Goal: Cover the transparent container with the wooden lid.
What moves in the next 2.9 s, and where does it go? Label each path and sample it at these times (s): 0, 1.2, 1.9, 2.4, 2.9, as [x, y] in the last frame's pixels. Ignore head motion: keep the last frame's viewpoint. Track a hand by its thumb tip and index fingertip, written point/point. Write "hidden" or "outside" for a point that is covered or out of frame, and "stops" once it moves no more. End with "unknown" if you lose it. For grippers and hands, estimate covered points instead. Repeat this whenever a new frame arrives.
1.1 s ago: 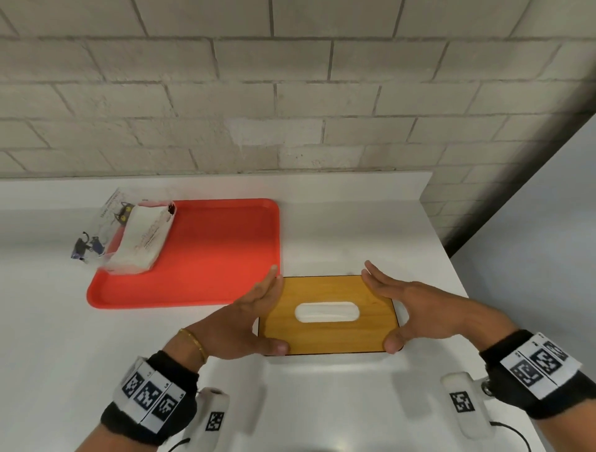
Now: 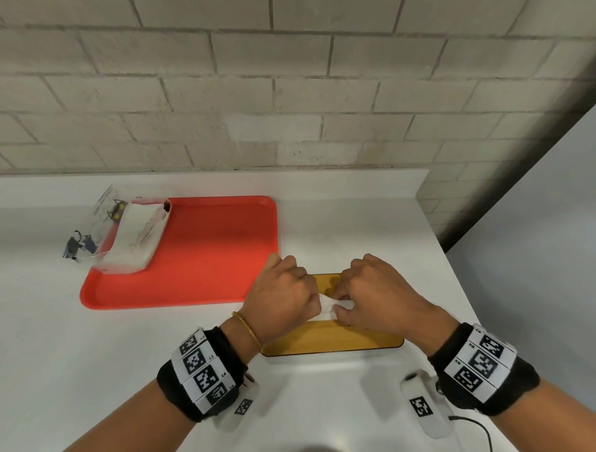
wooden lid with slot: [331, 317] [331, 317] [328, 313] [343, 252] [328, 197]
transparent container of tissues: [331, 343] [331, 343] [328, 340] [343, 276] [328, 218]
white tissue: [329, 307] [328, 298] [327, 295] [344, 234] [329, 184]
left hand: [308, 296]/[300, 305] [299, 282]/[292, 295] [280, 365]/[268, 292] [308, 291]/[300, 246] [302, 224]/[294, 207]
right hand: [339, 307]/[351, 311] [354, 288]/[354, 291] [382, 346]/[374, 298] [387, 293]/[379, 257] [362, 221]/[362, 206]

